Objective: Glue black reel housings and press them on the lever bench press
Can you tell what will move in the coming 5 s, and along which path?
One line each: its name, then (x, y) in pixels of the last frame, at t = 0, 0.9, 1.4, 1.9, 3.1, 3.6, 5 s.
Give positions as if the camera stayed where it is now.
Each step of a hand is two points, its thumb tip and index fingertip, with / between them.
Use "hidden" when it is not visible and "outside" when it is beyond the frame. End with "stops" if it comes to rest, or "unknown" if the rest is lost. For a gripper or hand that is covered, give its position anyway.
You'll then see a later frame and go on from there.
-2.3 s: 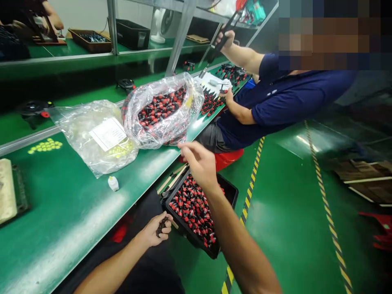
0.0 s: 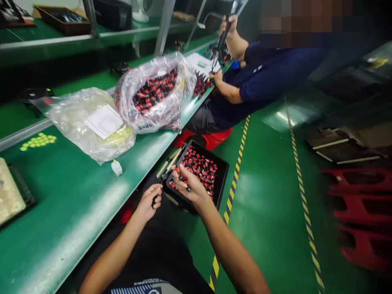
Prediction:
bunch of small black parts: (154, 202) (167, 203) (168, 205) (166, 204) (164, 203) (167, 200) (160, 204)
handful of red and black knobs: (182, 178) (179, 202) (182, 215) (199, 195) (174, 199) (181, 211) (172, 203)
left hand: (162, 187)/(161, 187) (177, 191)/(172, 191) (179, 194)/(176, 197) (176, 195)/(172, 194) (172, 190)/(170, 191) (177, 194)/(175, 195) (167, 191)/(166, 190)
right hand: (178, 162)/(174, 168) (176, 197)/(173, 196) (180, 199)/(172, 209) (199, 182)/(194, 186) (170, 200)/(170, 201) (176, 196)/(174, 208) (169, 204)/(167, 203)

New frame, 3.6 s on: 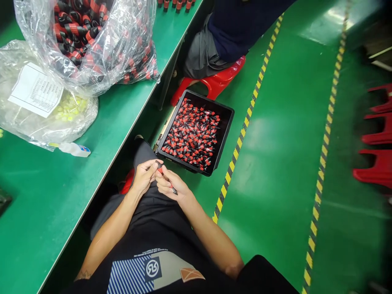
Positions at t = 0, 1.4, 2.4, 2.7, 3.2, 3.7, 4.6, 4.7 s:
bunch of small black parts: (149, 170) (146, 174) (149, 180) (150, 178) (149, 177) (147, 176) (146, 165) (150, 164)
handful of red and black knobs: (165, 177) (158, 171) (178, 150) hidden hidden hidden hidden hidden
left hand: (158, 162)/(161, 163) (151, 160)/(152, 158) (152, 164)/(158, 167) (154, 165)/(155, 167) (150, 164)/(155, 168) (149, 163)/(153, 167) (154, 160)/(153, 156) (159, 161)/(156, 156)
right hand: (159, 164)/(158, 176) (154, 172)/(153, 172) (180, 144)/(176, 155) (182, 114)/(175, 124) (81, 59)/(74, 41) unknown

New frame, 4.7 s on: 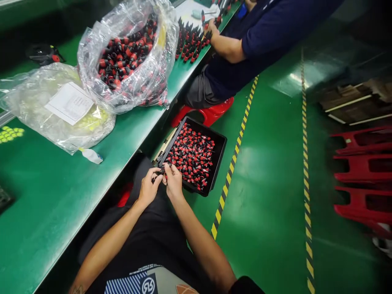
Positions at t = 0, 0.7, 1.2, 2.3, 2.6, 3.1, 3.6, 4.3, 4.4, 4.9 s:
bunch of small black parts: (154, 177) (154, 178) (146, 183) hidden hidden (149, 190) (149, 183) (149, 185) stops
handful of red and black knobs: (168, 171) (167, 184) (161, 183) (164, 183) (165, 195) (191, 178) (168, 182) (162, 194) (164, 196) (184, 184)
left hand: (163, 176)/(160, 171) (164, 174)/(163, 175) (151, 164)/(155, 170) (154, 172)/(155, 177) (163, 178)/(163, 185) (156, 182)/(154, 179) (154, 172)/(155, 175) (160, 179)/(162, 183) (163, 182)/(164, 184) (155, 180)/(154, 178)
right hand: (165, 163)/(164, 167) (168, 173)/(160, 179) (154, 182)/(154, 184) (156, 181)/(155, 185) (162, 185)/(157, 193) (190, 162)/(187, 166) (162, 179)/(159, 181) (158, 182)/(160, 196) (160, 183)/(162, 197) (181, 170)/(183, 175)

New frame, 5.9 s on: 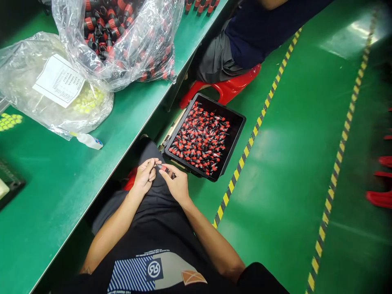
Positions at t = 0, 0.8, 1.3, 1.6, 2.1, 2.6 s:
handful of red and black knobs: (168, 171) (163, 177) (180, 170) (172, 173) (167, 172) (162, 171)
left hand: (155, 159)/(157, 160) (161, 166)/(166, 168) (154, 161)/(155, 159) (155, 160)/(156, 161) (155, 160)/(156, 163) (158, 163)/(158, 164)
right hand: (160, 170)/(159, 166) (165, 172)/(160, 181) (178, 161)/(181, 159) (168, 166)/(170, 161) (165, 165)/(164, 163) (158, 172)/(160, 176)

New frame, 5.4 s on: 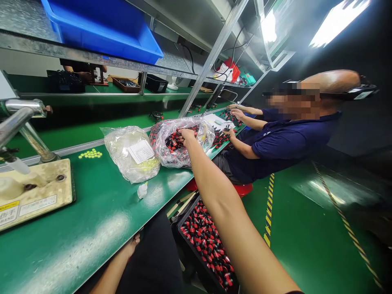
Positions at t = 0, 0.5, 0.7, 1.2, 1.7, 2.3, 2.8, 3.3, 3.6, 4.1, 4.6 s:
handful of red and black knobs: hidden hidden (174, 143) (181, 238) (175, 252) (200, 263) (187, 260) (167, 247) (167, 245) (179, 249) (174, 248)
left hand: (142, 219)/(142, 221) (146, 221)/(148, 224) (146, 222)/(146, 225) (148, 216)/(149, 222) (171, 227)/(168, 237) (172, 244)/(171, 241) (168, 237)/(165, 239) (167, 234)/(163, 237) (169, 234)/(166, 236) (166, 236)/(166, 239) (158, 235)/(157, 236)
right hand: (178, 124)/(177, 126) (180, 142)/(182, 144) (173, 146)/(175, 146) (178, 220)/(176, 231) (171, 240)/(170, 254) (200, 245)/(191, 250) (183, 245)/(183, 240) (164, 245)/(159, 247) (164, 244)/(165, 260) (182, 237)/(180, 257) (178, 246)/(181, 241)

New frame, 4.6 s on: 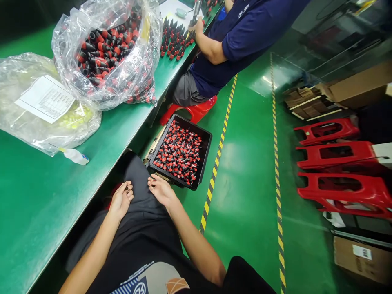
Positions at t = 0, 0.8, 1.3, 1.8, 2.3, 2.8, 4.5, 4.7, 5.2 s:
handful of red and black knobs: (143, 187) (136, 189) (160, 173) hidden hidden hidden hidden hidden hidden
right hand: (150, 181)/(153, 175) (132, 192)/(134, 196) (161, 165)/(158, 174) (112, 82)/(110, 86) (93, 44)/(100, 51) (125, 180)/(129, 184) unknown

